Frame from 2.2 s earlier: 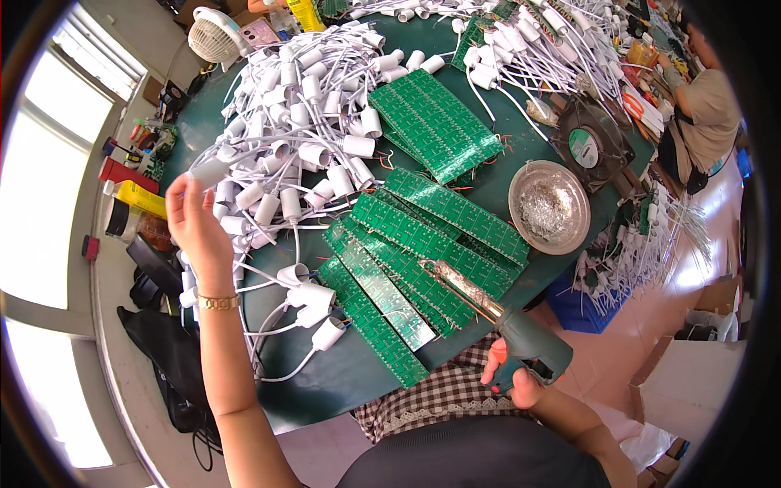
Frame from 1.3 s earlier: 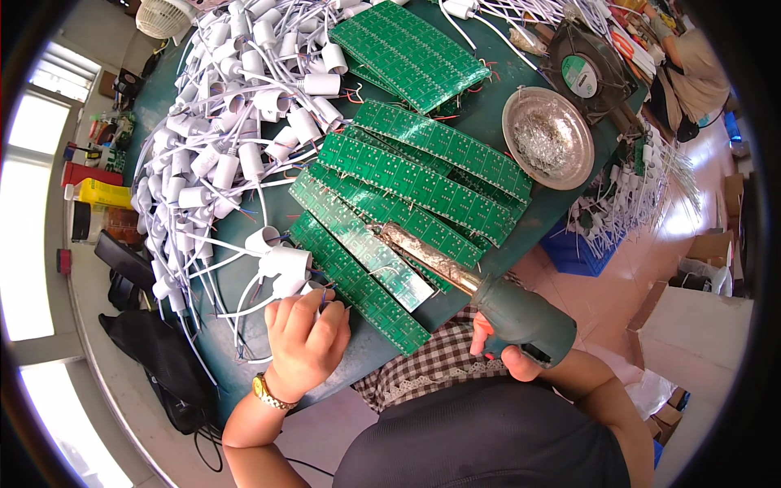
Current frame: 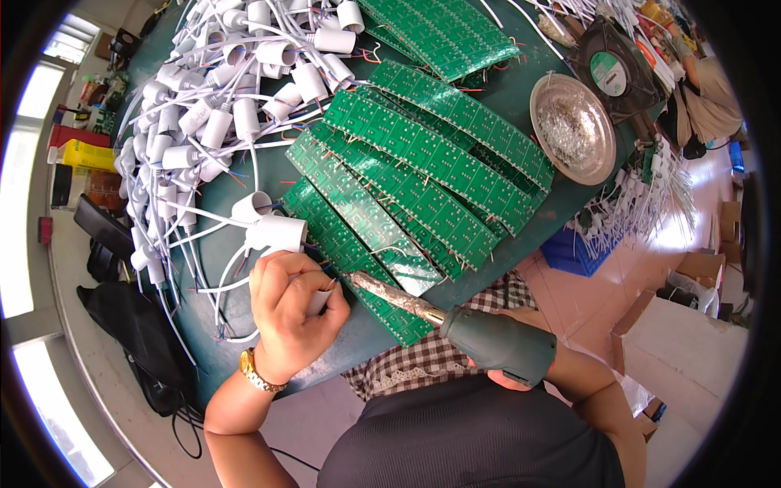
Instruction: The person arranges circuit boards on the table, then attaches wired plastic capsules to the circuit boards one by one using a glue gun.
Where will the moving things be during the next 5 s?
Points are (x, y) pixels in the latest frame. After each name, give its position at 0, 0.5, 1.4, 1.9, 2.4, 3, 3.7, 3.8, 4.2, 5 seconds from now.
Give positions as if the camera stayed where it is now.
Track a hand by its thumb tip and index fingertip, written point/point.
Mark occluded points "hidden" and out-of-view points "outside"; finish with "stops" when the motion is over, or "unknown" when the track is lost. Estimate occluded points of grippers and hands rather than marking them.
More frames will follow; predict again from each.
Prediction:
dark green soldering gun: (478, 332) (492, 327) (489, 327) (481, 333) (504, 320) (508, 306) (510, 289) (508, 285) (497, 281) (501, 307)
left hand: (326, 290)/(327, 285) (321, 285)/(324, 281) (335, 296)/(337, 289) (333, 292)/(333, 285) (330, 290)/(331, 286) (294, 262)/(292, 239) (81, 168)/(73, 171) (92, 167)/(76, 159) (177, 126)/(189, 99) (348, 331)/(354, 318)
right hand: (476, 377)/(461, 341) (480, 375)/(470, 336) (490, 377)/(476, 340) (481, 374)/(470, 339) (482, 376)/(478, 338) (508, 355)/(489, 312) (479, 331)/(488, 312) (479, 326)/(487, 317) (471, 325)/(484, 298) (492, 362)/(476, 327)

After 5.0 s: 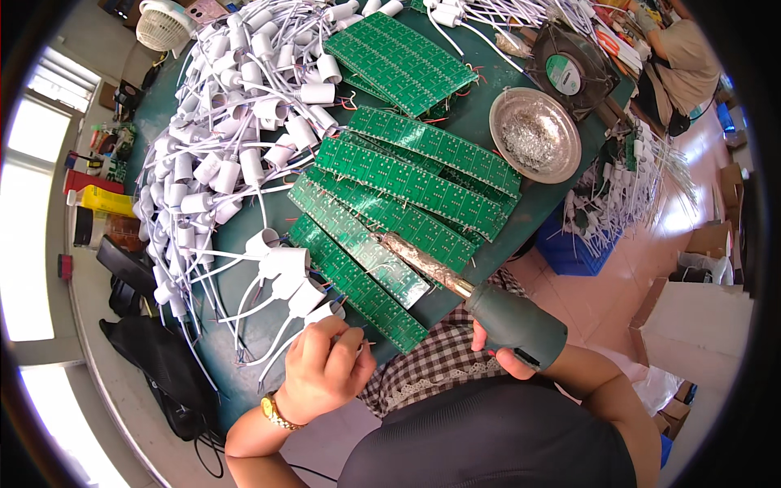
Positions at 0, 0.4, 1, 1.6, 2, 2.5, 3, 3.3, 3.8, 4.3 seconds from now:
dark green soldering gun: (493, 310) (504, 329) (496, 336) (480, 351) (508, 337) (514, 331) (500, 341) (492, 346) (488, 348) (518, 334)
white wired plastic capsule: (347, 346) (336, 318) (337, 333) (338, 330) (339, 332) (339, 334) (335, 331) (339, 330) (345, 326) (348, 324)
left hand: (356, 346)/(358, 331) (345, 324)/(351, 314) stops
right hand: (490, 361)/(473, 332) (482, 356)/(485, 352) (490, 377)/(480, 348) (487, 372)/(478, 354) (489, 364)/(487, 353) (489, 365)/(483, 338) (505, 381)/(490, 348) (492, 380)/(480, 347) (497, 358)/(479, 344) (491, 361)/(490, 347)

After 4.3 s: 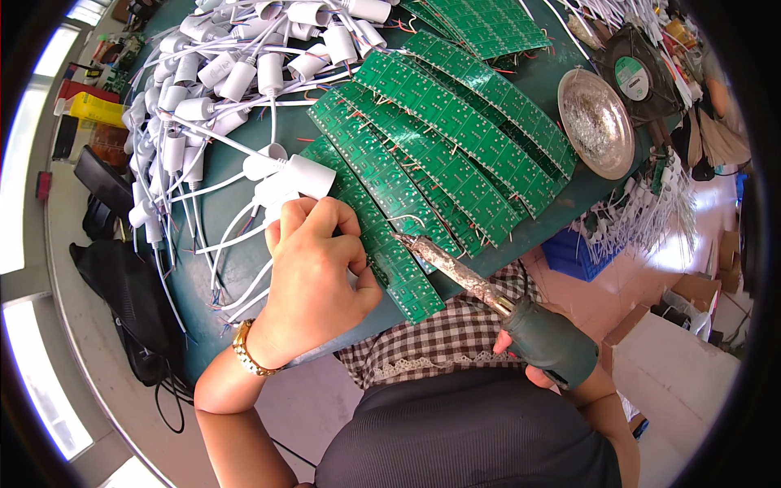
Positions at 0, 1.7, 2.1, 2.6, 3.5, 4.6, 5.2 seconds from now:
dark green soldering gun: (530, 327) (567, 286) (552, 301) (505, 338) (529, 333) (512, 339) (495, 344)
white wired plastic capsule: (351, 279) (294, 233) stops
white wired plastic capsule: hidden (25, 173) (345, 290) stops
left hand: (357, 275)/(349, 277) (31, 158)/(37, 136) (356, 306)/(364, 292) (361, 286)/(359, 284) (359, 283)/(360, 278) (358, 292)/(358, 287) (358, 289)/(359, 286)
right hand: (495, 349)/(497, 334) (564, 343)/(527, 289) (545, 360)/(518, 308) (507, 337)/(492, 334) (499, 381)/(495, 353) (492, 368)/(493, 331) (496, 376)/(490, 341)

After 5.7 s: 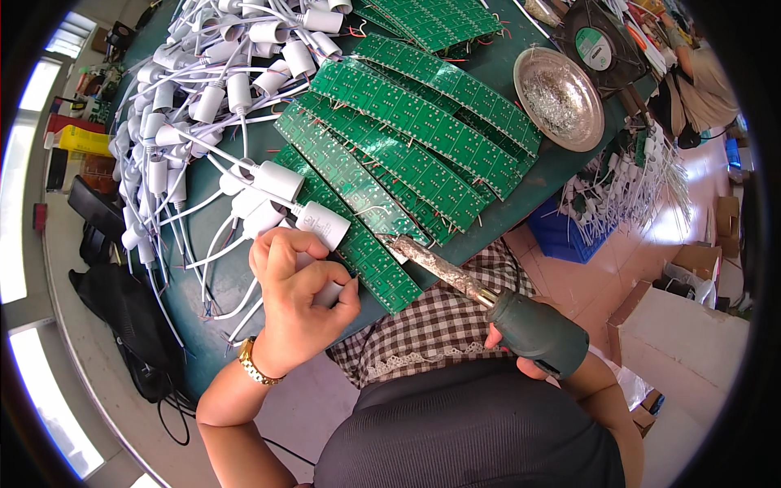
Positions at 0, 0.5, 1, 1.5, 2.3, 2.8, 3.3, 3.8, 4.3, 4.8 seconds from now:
dark green soldering gun: (515, 318) (528, 303) (515, 301) (505, 298) (507, 310) (497, 312) (482, 316) (490, 321) (502, 314) (495, 322)
white wired plastic capsule: (327, 293) (312, 277) (295, 258) stops
white wired plastic capsule: hidden hidden hidden (58, 148) (319, 266) (323, 289) (324, 293) (327, 290) (326, 292) (324, 286)
left hand: (342, 286)/(340, 284) (312, 259)/(316, 253) (241, 103)/(231, 87) (63, 125)/(49, 126) (332, 272)/(332, 261) (324, 272)/(329, 263) (327, 275)/(329, 270) (329, 274)/(331, 267) (328, 275)/(332, 269) (331, 277)/(330, 275)
right hand: (494, 365)/(483, 324) (505, 342)/(502, 329) (498, 345)/(489, 317) (506, 324)/(486, 311) (483, 321)/(478, 321) (475, 341)/(472, 321) (483, 360)/(472, 329) (481, 358)/(477, 328) (497, 370)/(476, 330) (491, 360)/(480, 329)

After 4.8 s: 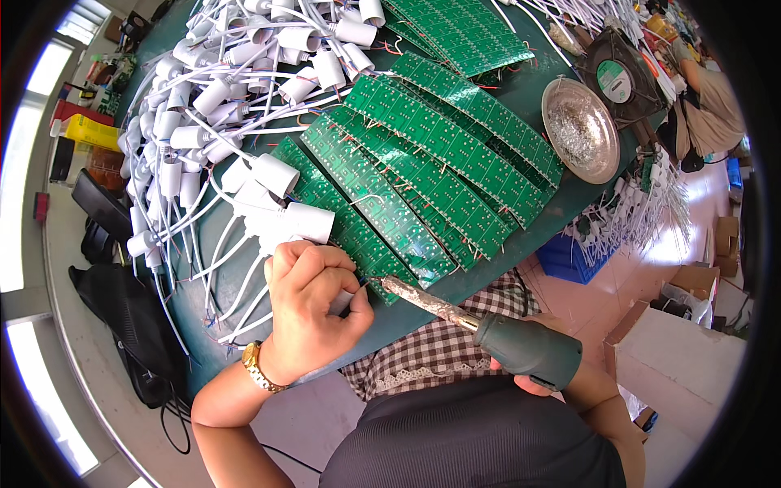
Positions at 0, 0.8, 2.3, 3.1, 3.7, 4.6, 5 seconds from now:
dark green soldering gun: (503, 338) (519, 330) (521, 304) (513, 315) (516, 315) (495, 341) (485, 342)
white wired plastic capsule: hidden hidden (76, 180) (359, 310) (356, 315) stops
left hand: (350, 293)/(351, 291) (350, 290)/(351, 288) (48, 184)/(69, 141) (367, 306)/(370, 299) (355, 318)/(367, 309) (356, 299)/(357, 295) (358, 299)/(359, 296)
right hand: (497, 374)/(488, 345) (491, 377)/(486, 345) (507, 355)/(491, 314) (497, 356)/(489, 323) (509, 360)/(493, 317) (498, 366)/(487, 340) (485, 376)/(481, 348)

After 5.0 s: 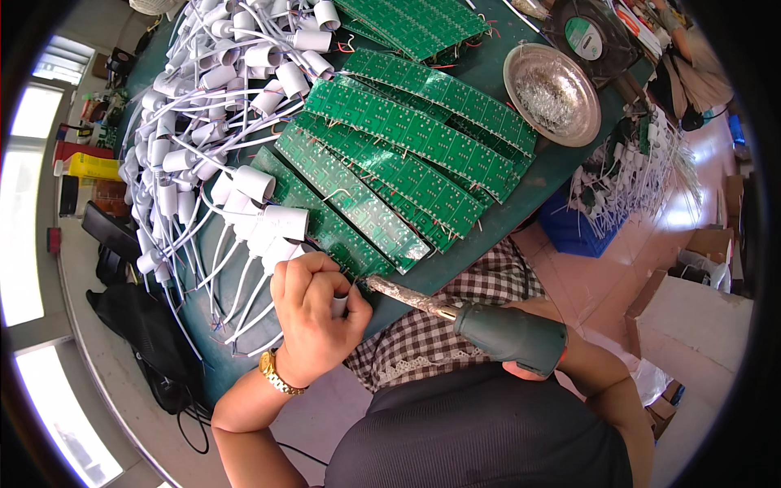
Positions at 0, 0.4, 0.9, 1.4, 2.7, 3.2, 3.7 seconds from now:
dark green soldering gun: (486, 327) (490, 322) (486, 327) (506, 320) (494, 329) (529, 316) (523, 312)
right hand: (489, 363)/(480, 333) (490, 362)/(477, 326) (490, 358)/(477, 330) (501, 367)/(487, 325) (493, 366)/(486, 337) (512, 369)/(499, 320) (495, 344)/(488, 322)

